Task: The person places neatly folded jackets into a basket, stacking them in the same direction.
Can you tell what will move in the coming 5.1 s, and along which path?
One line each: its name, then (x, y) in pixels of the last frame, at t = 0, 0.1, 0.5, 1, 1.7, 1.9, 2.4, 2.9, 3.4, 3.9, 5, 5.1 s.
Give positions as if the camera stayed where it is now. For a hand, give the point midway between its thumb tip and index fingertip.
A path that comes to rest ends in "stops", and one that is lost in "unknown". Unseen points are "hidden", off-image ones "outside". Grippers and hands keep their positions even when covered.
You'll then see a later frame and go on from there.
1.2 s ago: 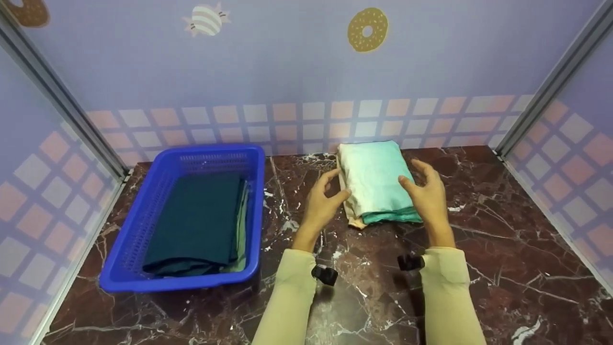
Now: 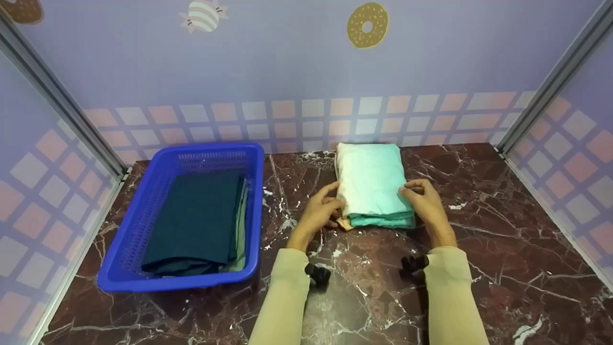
stack of folded mint-and-white jackets: (373, 184) (371, 188) (367, 201) (358, 203) (358, 206) (359, 208) (359, 212) (361, 211) (367, 207) (365, 199) (301, 181) (290, 180)
left hand: (339, 187) (337, 188) (326, 185) (331, 188) (328, 186) (329, 188) (328, 192) (329, 187) (332, 183) (330, 178) (263, 158) (253, 158)
right hand: (399, 183) (399, 183) (392, 182) (380, 182) (376, 176) (373, 183) (376, 186) (379, 184) (384, 180) (384, 171) (326, 155) (317, 155)

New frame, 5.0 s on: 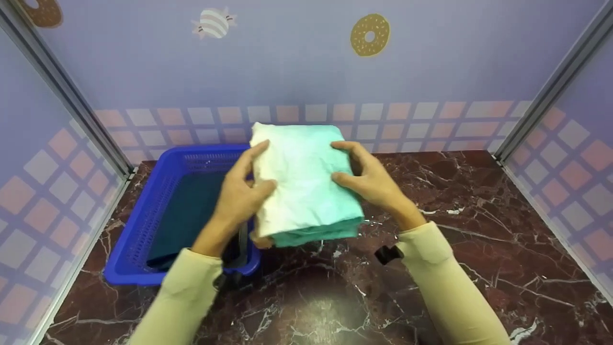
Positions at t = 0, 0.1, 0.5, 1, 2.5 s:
stack of folded mint-and-white jackets: (304, 182) (293, 181) (258, 182) (223, 188) (191, 208)
left hand: (268, 159) (258, 159) (225, 160) (194, 162) (166, 189)
right hand: (328, 157) (320, 157) (286, 159) (257, 162) (224, 189)

